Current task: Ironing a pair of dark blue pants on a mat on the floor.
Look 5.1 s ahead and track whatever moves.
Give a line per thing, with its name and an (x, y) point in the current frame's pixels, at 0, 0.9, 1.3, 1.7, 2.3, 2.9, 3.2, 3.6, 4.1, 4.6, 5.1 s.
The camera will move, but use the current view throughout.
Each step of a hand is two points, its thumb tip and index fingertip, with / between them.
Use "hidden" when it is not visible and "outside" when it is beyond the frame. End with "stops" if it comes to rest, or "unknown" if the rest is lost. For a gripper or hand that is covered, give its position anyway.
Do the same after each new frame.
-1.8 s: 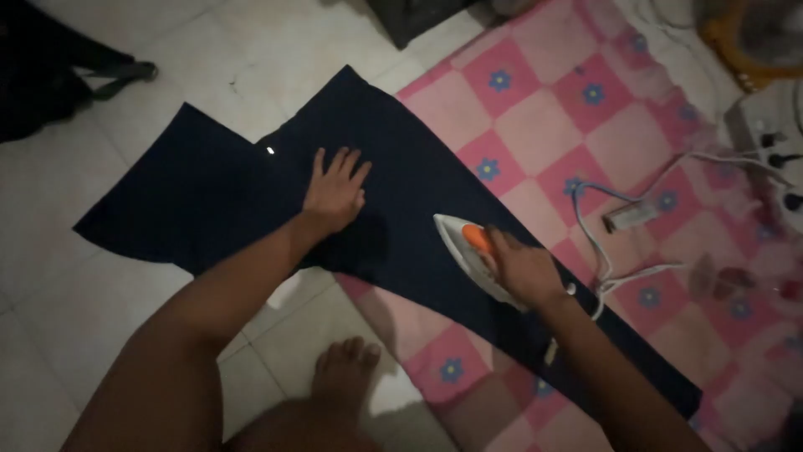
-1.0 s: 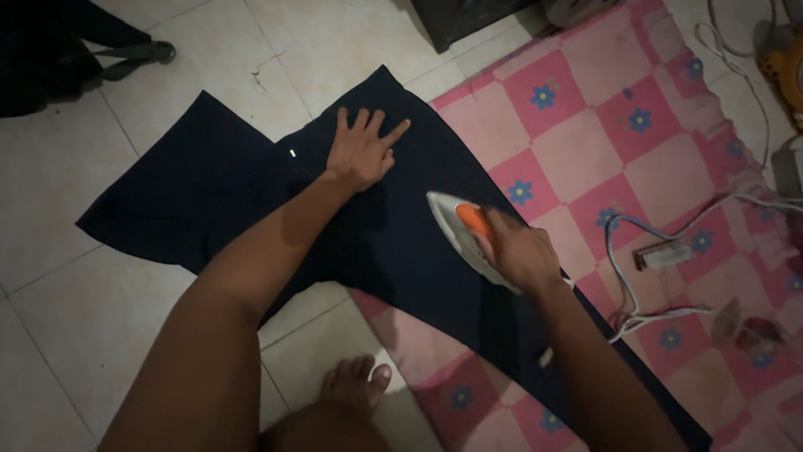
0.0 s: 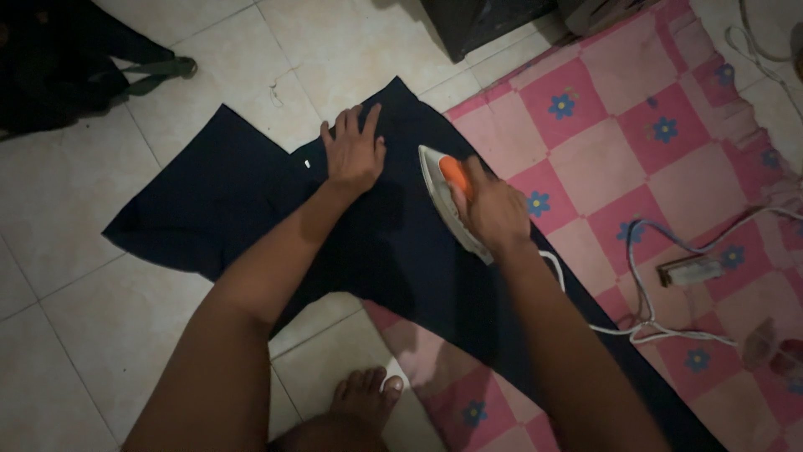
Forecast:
white iron with orange handle: (457, 201) (443, 199) (434, 196) (431, 185) (428, 191) (452, 196) (455, 212) (442, 264) (441, 300) (459, 284) (521, 260)
left hand: (381, 144)/(374, 106) (362, 121)/(342, 102) (363, 114)/(355, 113) (365, 112)/(357, 109) (364, 109)/(356, 109) (365, 111)/(356, 113) (364, 112)/(354, 112) (361, 110)/(352, 109) (357, 113)/(350, 110) (424, 175)/(439, 144) (423, 193)/(435, 161)
right hand: (452, 185)/(469, 168) (435, 187)/(451, 168) (423, 185)/(444, 172) (421, 172)/(446, 164) (419, 181)/(442, 166) (441, 183)/(465, 175) (445, 204)/(467, 193) (428, 265)/(439, 242) (426, 309)/(441, 286) (448, 286)/(468, 268) (515, 248)/(542, 248)

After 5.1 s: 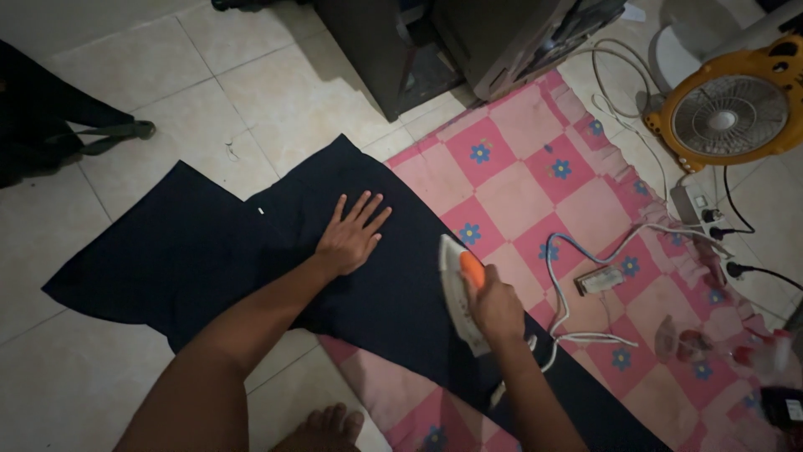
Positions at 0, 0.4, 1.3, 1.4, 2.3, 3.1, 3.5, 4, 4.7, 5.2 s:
white iron with orange handle: (469, 290) (438, 352) (530, 382) (530, 393) outside outside outside (566, 414) (533, 363) (554, 417)
right hand: (463, 280)/(486, 278) (433, 354)/(449, 342) (529, 373)/(550, 377) (529, 386)/(552, 388) outside outside outside/(616, 451) (571, 430)/(585, 419) (529, 357)/(550, 364) (552, 420)/(570, 413)

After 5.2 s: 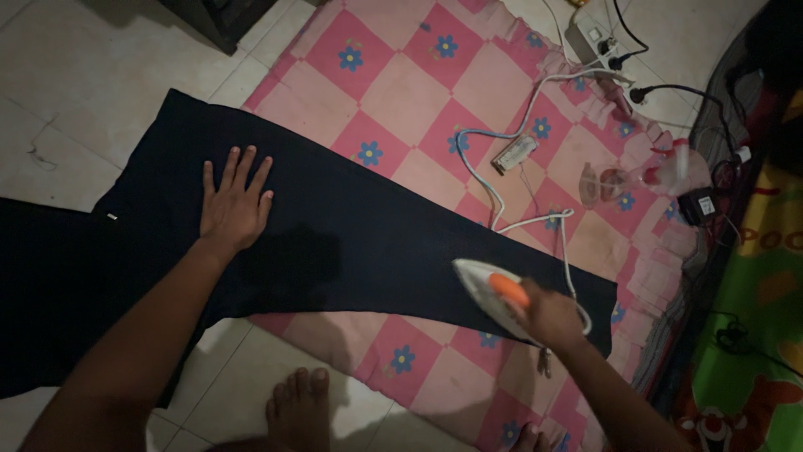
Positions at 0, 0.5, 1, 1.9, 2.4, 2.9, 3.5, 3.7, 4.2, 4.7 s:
white iron with orange handle: (506, 299) (531, 316) (526, 314) (481, 294) (466, 275) (456, 258) (458, 291) (488, 301) (544, 302) (523, 298)
right hand: (503, 302)/(519, 289) (531, 324)/(540, 304) (525, 326)/(533, 308) (488, 291)/(499, 277) (470, 270)/(487, 257) (452, 247)/(472, 245) (458, 294)/(469, 277) (484, 307)/(495, 291) (549, 290)/(568, 291) (528, 292)/(546, 288)

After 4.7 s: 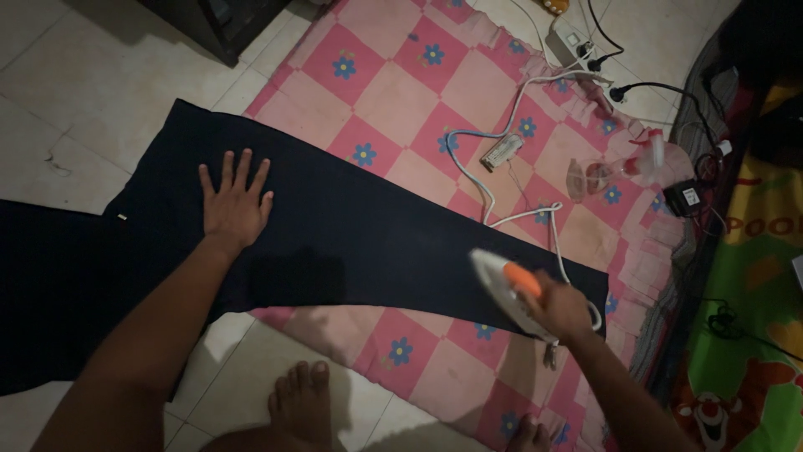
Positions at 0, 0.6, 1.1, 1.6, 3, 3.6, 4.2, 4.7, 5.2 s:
white iron with orange handle: (518, 291) (485, 290) (461, 273) (430, 276) (386, 214) (361, 207) (338, 200) (315, 195) (302, 188)
left hand: (269, 194)/(264, 160) (269, 195)/(256, 158) (268, 198)/(255, 162) (264, 200)/(250, 167) (256, 208)/(238, 168) (252, 203)/(234, 164) (243, 207)/(229, 171) (232, 208)/(217, 170) (233, 210)/(214, 170)
right hand: (522, 285)/(540, 281) (481, 302)/(492, 283) (456, 274)/(473, 261) (431, 277)/(439, 259) (376, 202)/(400, 194) (348, 196)/(373, 188) (324, 191)/(350, 184) (299, 182)/(325, 174) (284, 176)/(311, 167)

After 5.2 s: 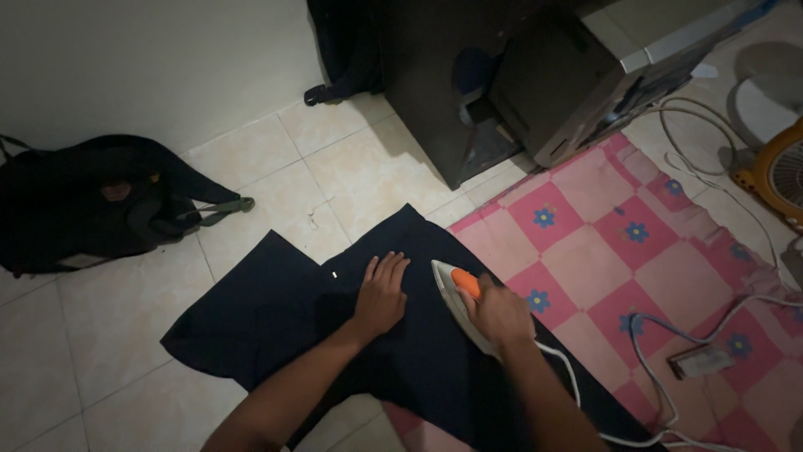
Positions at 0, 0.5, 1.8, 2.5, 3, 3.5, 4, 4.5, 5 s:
white iron with orange handle: (469, 305) (459, 301) (445, 331) (468, 406) (479, 385) (513, 356) (502, 428) (520, 362) (497, 324)
left hand: (403, 295)/(406, 260) (381, 266)/(379, 242) (374, 253)/(366, 249) (372, 253)/(364, 249) (370, 255)/(363, 250) (370, 257)/(363, 251) (368, 256)/(360, 250) (365, 258)/(358, 251) (407, 266)/(409, 237)
right hand: (460, 290)/(483, 290) (450, 291)/(472, 284) (434, 328)/(449, 309) (454, 424)/(463, 397) (475, 396)/(484, 369) (509, 348)/(531, 342) (499, 445)/(513, 430) (518, 350)/(541, 350) (491, 313)/(515, 310)

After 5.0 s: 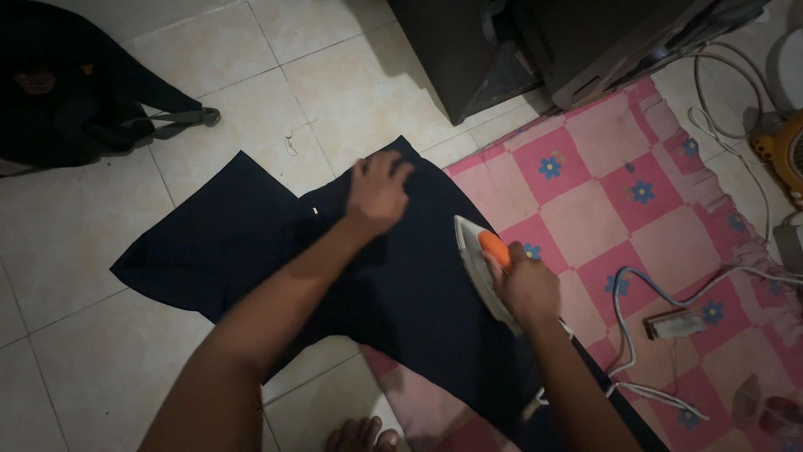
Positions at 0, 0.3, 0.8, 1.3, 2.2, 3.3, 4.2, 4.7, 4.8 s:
white iron with orange handle: (489, 269) (486, 253) (495, 255) (551, 321) (547, 374) outside outside outside outside
left hand: (402, 199)/(408, 168) (410, 200)/(412, 173) (406, 194)/(405, 167) (410, 194)/(410, 166) (441, 240)/(453, 207) (439, 233)/(455, 201) (441, 232)/(454, 200) stops
right hand: (486, 257)/(509, 256) (480, 239)/(505, 242) (488, 233)/(515, 241) (552, 305)/(576, 313) (545, 375)/(570, 370) outside outside outside outside

